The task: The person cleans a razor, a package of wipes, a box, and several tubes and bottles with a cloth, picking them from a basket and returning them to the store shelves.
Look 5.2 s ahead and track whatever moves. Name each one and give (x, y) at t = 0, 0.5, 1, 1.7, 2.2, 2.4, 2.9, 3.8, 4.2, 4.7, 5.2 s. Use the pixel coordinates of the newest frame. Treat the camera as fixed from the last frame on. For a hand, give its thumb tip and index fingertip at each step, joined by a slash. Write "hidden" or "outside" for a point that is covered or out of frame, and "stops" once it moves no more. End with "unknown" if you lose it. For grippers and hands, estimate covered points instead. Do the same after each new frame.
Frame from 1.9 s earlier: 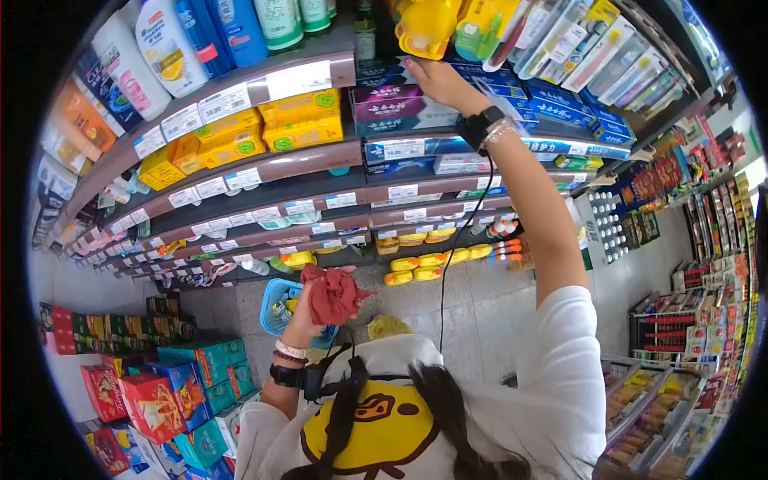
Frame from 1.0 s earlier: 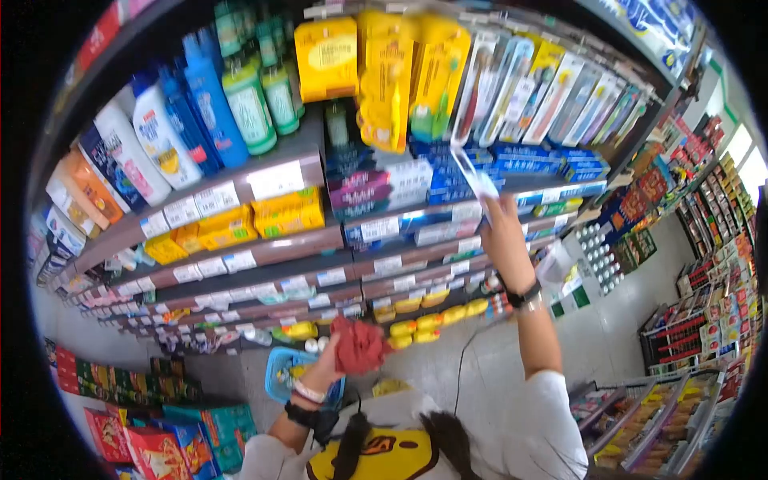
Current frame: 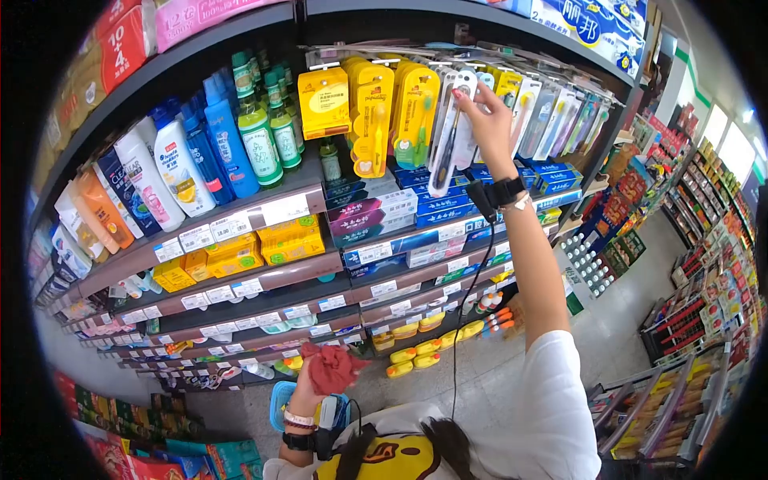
red cloth: (332, 367) (325, 373) (332, 379) (328, 394) (319, 430) (310, 443) (303, 418) (281, 423) (208, 430) (154, 434) (138, 404)
green Gillette razor pack: hidden hidden hidden hidden (285, 414) (285, 414) (279, 415) (256, 412) (164, 408) (136, 400) (164, 424)
left hand: (319, 352)/(344, 351) (306, 358)/(335, 357) (314, 361)/(343, 361) (318, 376)/(335, 378) (322, 434)/(330, 426) (309, 452)/(317, 443) (303, 431)/(302, 427) (265, 416)/(272, 415) (169, 408)/(182, 404) (132, 405)/(136, 392) (145, 409)/(159, 400)
right hand: (458, 98)/(473, 78) (456, 97)/(465, 75) (448, 100)/(470, 74) (329, 410)/(312, 372) (311, 433)/(309, 419) (304, 437)/(305, 438) (295, 412)/(298, 415) (277, 424)/(278, 423) (202, 428)/(204, 420) (162, 444)/(147, 430) (140, 403)/(129, 392)

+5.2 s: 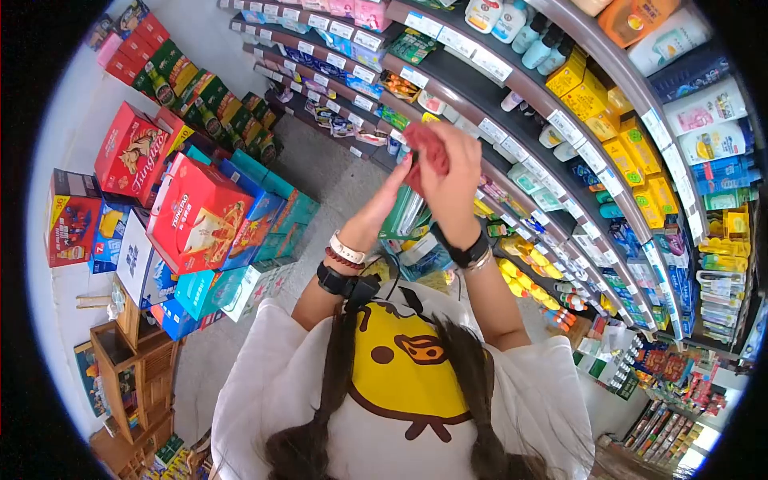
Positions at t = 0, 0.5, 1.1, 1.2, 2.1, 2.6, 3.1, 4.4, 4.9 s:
red cloth: (425, 154) (424, 165) (429, 249) (423, 224) (473, 267) (483, 276) (468, 272) (454, 272) (434, 202)
green Gillette razor pack: (410, 198) (393, 172) (382, 152) (396, 132) (497, 183) (513, 198) (491, 190) (469, 188) (426, 113)
left hand: (395, 153)/(428, 160) (364, 150)/(405, 147) (355, 129)/(407, 131) (371, 102)/(424, 113) outside (447, 1)/outside outside outside/(419, 1) (404, 171)/(414, 147)
right hand: (425, 153)/(433, 127) (416, 182)/(418, 154) (423, 236)/(419, 219) (424, 201)/(413, 191) (481, 254)/(481, 239) (493, 267)/(491, 252) (477, 261)/(475, 247) (461, 260)/(459, 247) (431, 186)/(429, 174)

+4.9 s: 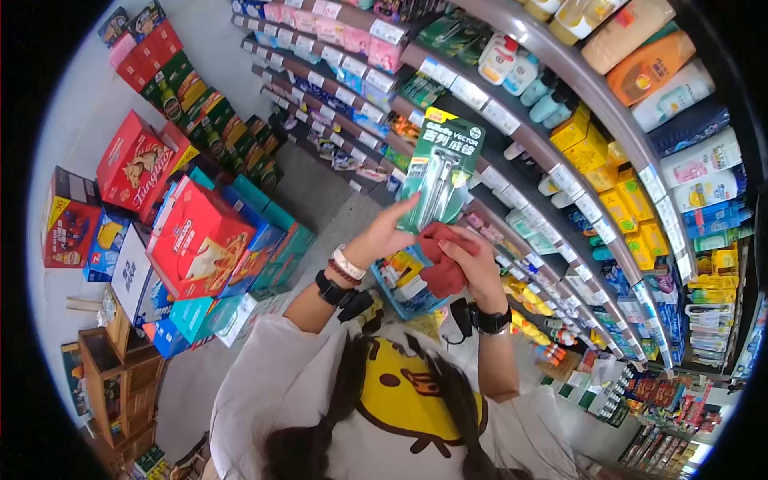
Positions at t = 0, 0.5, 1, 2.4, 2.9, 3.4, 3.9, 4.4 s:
red cloth: (444, 258) (430, 243) (446, 321) (469, 328) (455, 317) (511, 314) stops
green Gillette razor pack: (440, 172) (409, 190) (438, 79) hidden (450, 39) (453, 35) (454, 30) (455, 28)
left hand: (416, 226)/(425, 201) (389, 213)/(410, 205) (425, 82)/(432, 85) (453, 281)/(456, 273) (456, 314)/(467, 319) (454, 46)/(440, 58) (441, 32)/(437, 31) (434, 30)/(435, 27)
right hand: (443, 244)/(440, 230) (423, 253)/(429, 231) (440, 318)/(446, 301) (476, 320)/(486, 309) (444, 332)/(454, 299) (499, 318)/(516, 299) stops

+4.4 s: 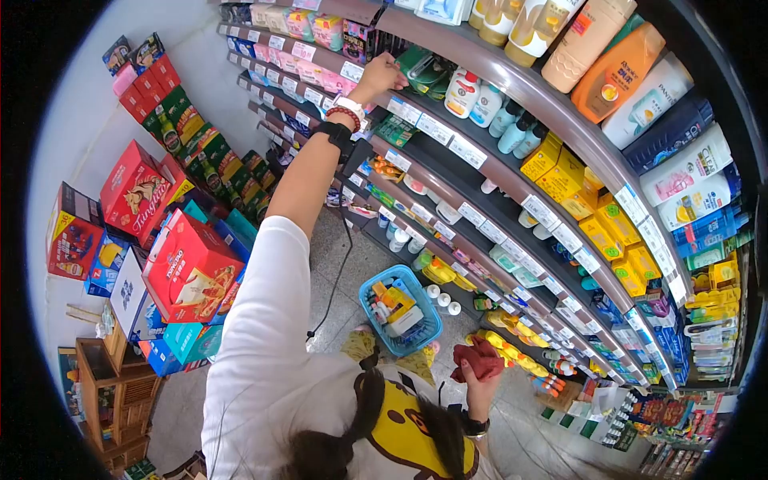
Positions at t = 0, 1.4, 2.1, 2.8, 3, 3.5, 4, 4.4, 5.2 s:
red cloth: (476, 359) hidden (420, 324) (411, 316) (411, 320) (409, 316) (408, 322) (410, 323) (400, 314)
white package of wipes: (404, 320) (404, 320) (404, 320) (403, 324) (410, 309) (404, 313) (407, 319) (403, 320) (381, 298)

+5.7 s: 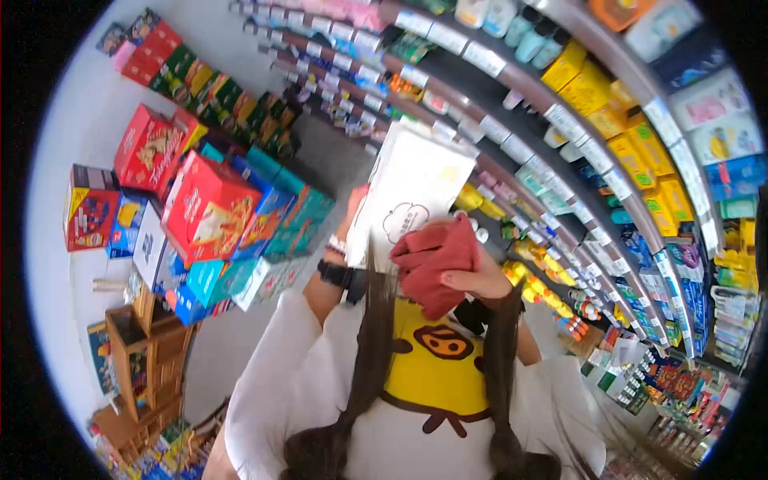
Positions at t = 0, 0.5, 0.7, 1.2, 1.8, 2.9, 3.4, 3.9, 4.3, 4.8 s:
red cloth: (434, 262) (451, 252) (469, 222) (406, 265) (389, 315) (406, 219) (413, 233) (470, 265) (469, 261) (425, 294)
white package of wipes: (410, 194) (447, 220) (450, 232) (401, 237) (399, 240) (407, 265) (428, 263) (424, 237) (420, 244) (438, 242)
left hand: (367, 187)/(402, 188) (417, 205)/(445, 209) (424, 209)/(450, 210) (397, 244)/(407, 217) (365, 238)/(393, 220) (386, 255)/(406, 232) (404, 238)/(427, 233) (367, 217)/(416, 209) (384, 221)/(426, 213) (413, 234)/(440, 229)
right hand: (442, 271)/(434, 231) (441, 269)/(446, 247) (454, 251)/(461, 225) (412, 268)/(402, 257) (402, 318)/(387, 313) (403, 244)/(397, 221) (415, 268)/(399, 246) (459, 274)/(473, 254) (465, 261)/(473, 241) (439, 310)/(419, 292)

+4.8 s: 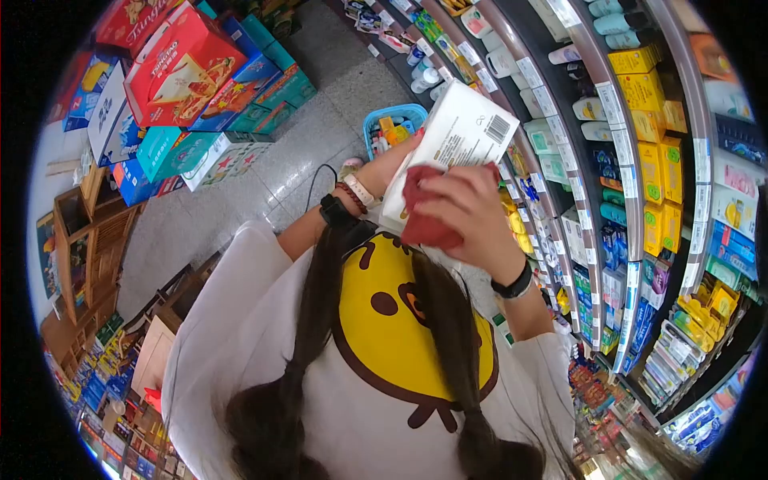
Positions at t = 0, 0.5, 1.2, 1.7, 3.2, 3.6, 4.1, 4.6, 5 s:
red cloth: (432, 206) (455, 211) (491, 219) (466, 180) (507, 114) (503, 59) (512, 55) (517, 44) (518, 40)
white package of wipes: (454, 154) (462, 161) (445, 174) (447, 206) (458, 42) (490, 1) (512, 4) (521, 1) outside
left hand: (427, 134)/(457, 141) (443, 138)/(465, 149) (435, 150)/(457, 155) (458, 149)/(476, 164) (467, 41)/(462, 14) (503, 29)/(535, 11) (519, 30)/(553, 24) (535, 19)/(559, 12) (538, 9)/(560, 8)
right hand: (440, 230)/(429, 201) (450, 232)/(450, 208) (486, 226)/(496, 208) (458, 201)/(469, 174) (520, 103)/(513, 93) (520, 52)/(513, 47) (520, 47)/(525, 44) (525, 36)/(532, 33) (525, 32)/(532, 28)

